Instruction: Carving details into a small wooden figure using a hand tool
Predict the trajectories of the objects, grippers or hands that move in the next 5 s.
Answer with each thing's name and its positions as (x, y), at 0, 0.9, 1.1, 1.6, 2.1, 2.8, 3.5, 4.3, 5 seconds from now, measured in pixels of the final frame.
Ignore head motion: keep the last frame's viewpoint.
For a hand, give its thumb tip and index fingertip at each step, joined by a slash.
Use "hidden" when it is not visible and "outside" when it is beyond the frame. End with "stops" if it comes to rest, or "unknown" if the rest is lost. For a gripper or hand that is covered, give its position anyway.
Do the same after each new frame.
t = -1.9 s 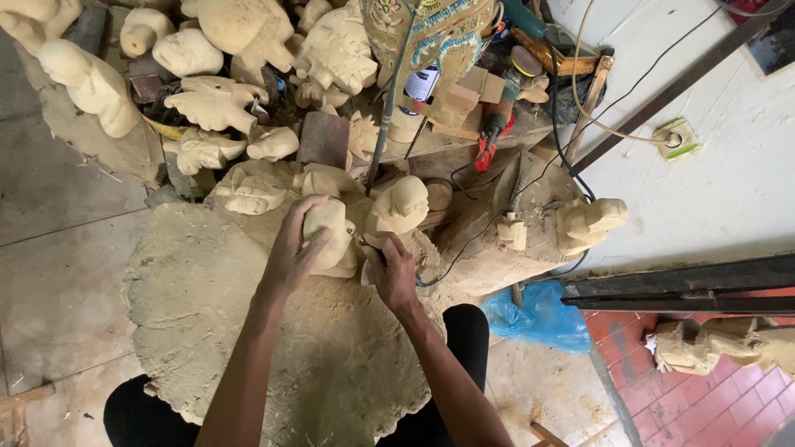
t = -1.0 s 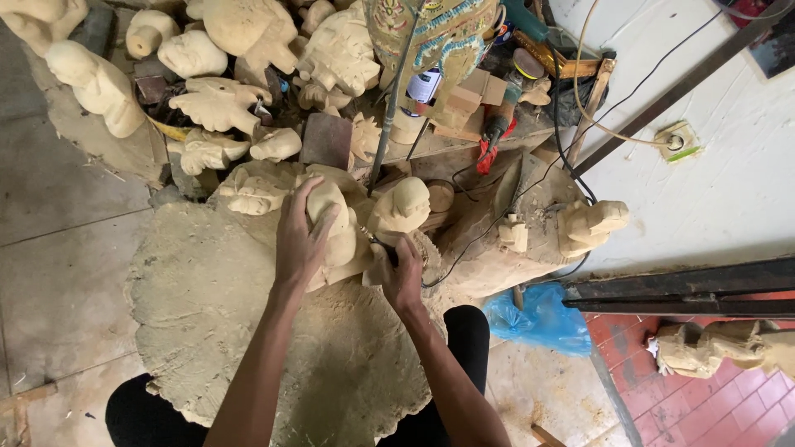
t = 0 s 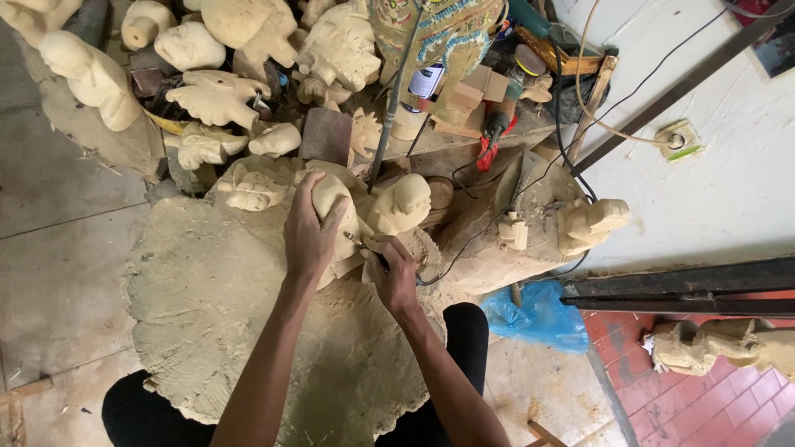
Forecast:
pale carved wooden figure: (334, 220) (334, 219) (333, 219) (331, 220) (322, 225) (313, 230) (315, 222) (319, 218) (341, 214)
left hand: (346, 197)/(322, 171) (344, 199)/(320, 172) (342, 196)/(318, 171) (338, 195)/(315, 171) (318, 191)/(295, 169) (311, 230)/(280, 202) (316, 231)/(283, 201) (316, 211)/(291, 188) (357, 204)/(336, 178)

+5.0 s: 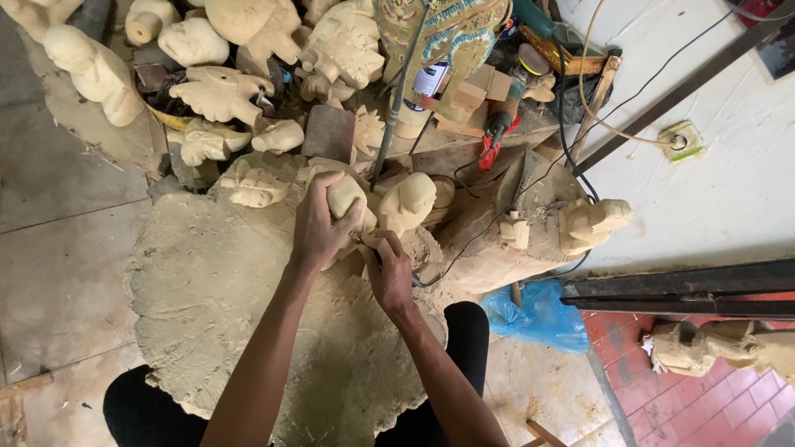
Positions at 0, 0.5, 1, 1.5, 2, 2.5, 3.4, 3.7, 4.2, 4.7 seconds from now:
left hand: (360, 201)/(340, 175) (360, 194)/(341, 167) (355, 186)/(335, 159) (353, 184)/(335, 158) stops

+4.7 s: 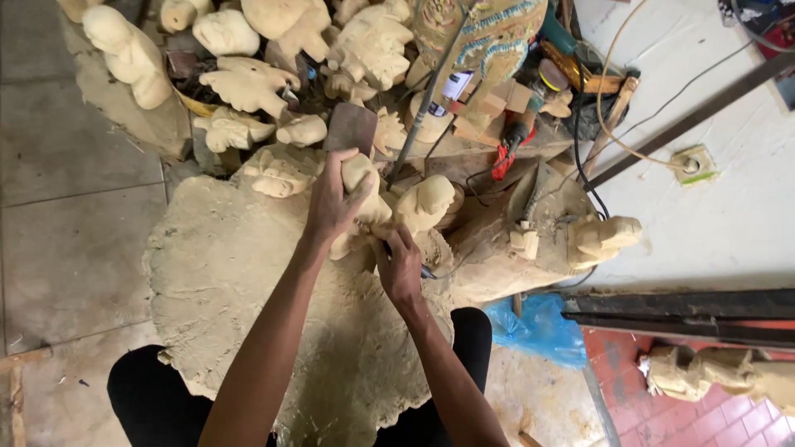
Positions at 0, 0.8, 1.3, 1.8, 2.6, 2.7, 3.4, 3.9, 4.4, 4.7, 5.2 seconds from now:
pale carved wooden figure: (360, 200) (359, 199) (345, 203) (342, 202) (335, 204) (337, 205) (335, 205) (338, 204) (335, 205) stops
left hand: (374, 176)/(356, 148) (374, 178)/(360, 151) (343, 173)/(334, 147) (338, 171)/(328, 145) (330, 157)/(317, 143) (336, 161)/(320, 148) (335, 163)/(317, 149) (340, 163)/(320, 147) (333, 161)/(316, 147) (330, 161)/(314, 147) (318, 155)/(304, 143)
right hand: (372, 233)/(373, 231) (375, 227)/(379, 226) (372, 228)/(378, 229) (366, 236)/(370, 236) (376, 245)/(378, 237) (367, 248)/(365, 239) (369, 247)/(370, 242) (375, 240)/(376, 239) (379, 241)/(381, 242) (379, 242)/(383, 241) (370, 251)/(373, 251)

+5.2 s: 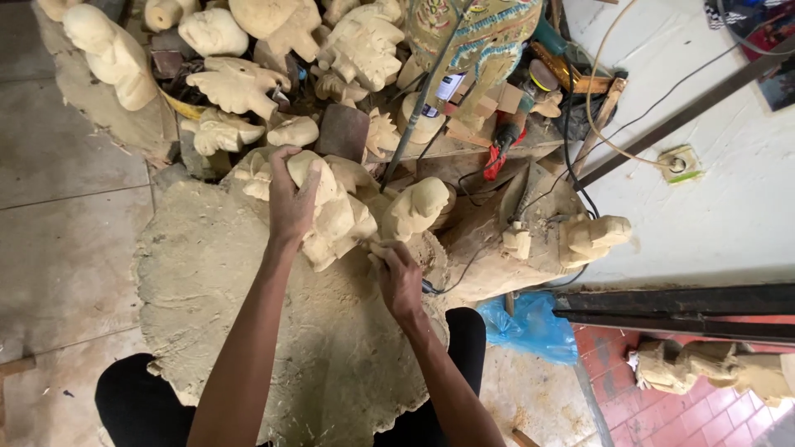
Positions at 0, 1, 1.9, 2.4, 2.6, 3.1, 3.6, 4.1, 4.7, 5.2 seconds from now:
left hand: (314, 159)/(299, 147) (325, 160)/(306, 147) (325, 161)/(308, 147) (307, 164)/(293, 148) (294, 161)/(282, 147) (289, 164)/(280, 150) (297, 175)/(287, 156) (300, 176)/(287, 154) (299, 174)/(288, 157) (297, 169)/(286, 152)
right hand: (367, 254)/(369, 255) (350, 260)/(348, 257) (362, 258)/(360, 251) (381, 241)/(380, 239) (378, 245)/(378, 242) (384, 247)/(381, 245) (377, 240)/(377, 237) (385, 241)/(384, 240) (375, 246)/(375, 241) (382, 241)/(381, 240)

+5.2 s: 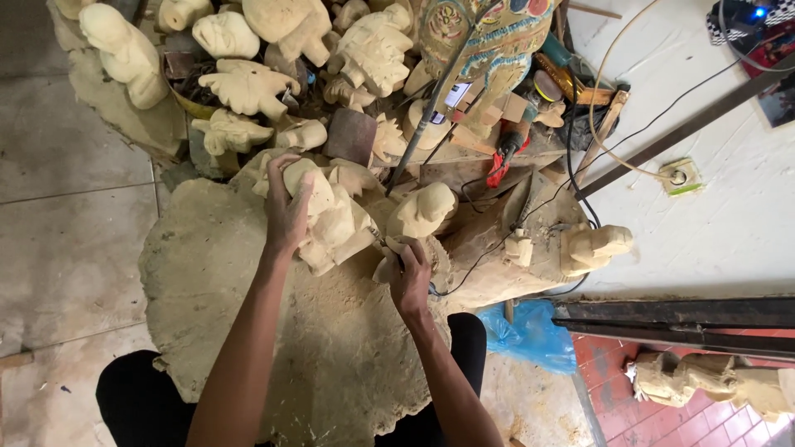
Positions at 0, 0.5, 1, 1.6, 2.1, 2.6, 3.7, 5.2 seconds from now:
pale carved wooden figure: (327, 216) (326, 214) (330, 215) (330, 211) (330, 212) (337, 213) (329, 222) (349, 235)
left hand: (308, 170)/(298, 153) (307, 171)/(299, 154) (310, 168)/(300, 152) (313, 166)/(304, 150) (314, 166)/(300, 150) (328, 167)/(312, 151) (317, 192)/(299, 169) (363, 227)/(345, 195)
right hand: (388, 243)/(387, 242) (382, 248)/(383, 245) (370, 260)/(371, 254) (369, 260)/(370, 252) (369, 258)/(370, 252) (366, 261)/(366, 255) (380, 246)/(383, 241) (372, 257)/(386, 252)

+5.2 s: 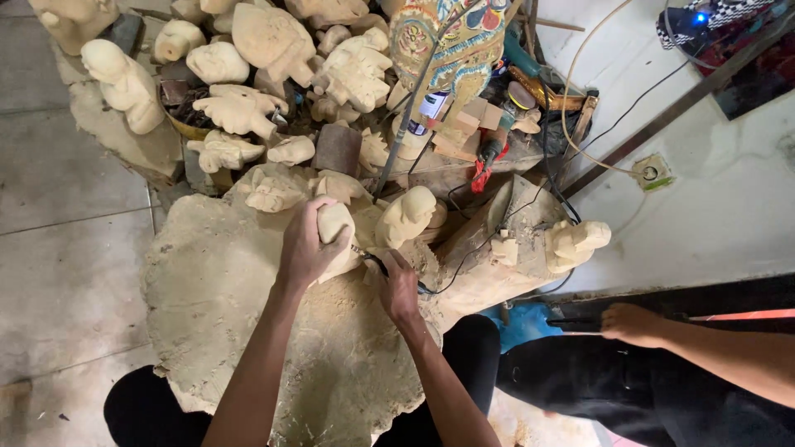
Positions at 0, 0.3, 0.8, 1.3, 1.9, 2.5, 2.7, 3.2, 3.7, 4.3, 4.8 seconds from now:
left hand: (348, 230)/(330, 201) (352, 237)/(336, 206) (348, 229)/(333, 199) (349, 228)/(333, 197) (351, 229)/(333, 197) (350, 229)/(334, 197) (351, 229)/(333, 196) (352, 231)/(335, 199) (354, 236)/(337, 206) (357, 256)/(331, 203) (359, 258)/(333, 206)
right hand: (359, 260)/(373, 255) (373, 256)/(381, 259) (372, 261)/(381, 263) (371, 265)/(376, 260) (371, 266)/(376, 261) (371, 266)/(376, 262) (373, 264)/(378, 259) (370, 265)/(374, 263) (369, 264)/(373, 260) (378, 255)/(383, 248) (366, 251)/(367, 247)

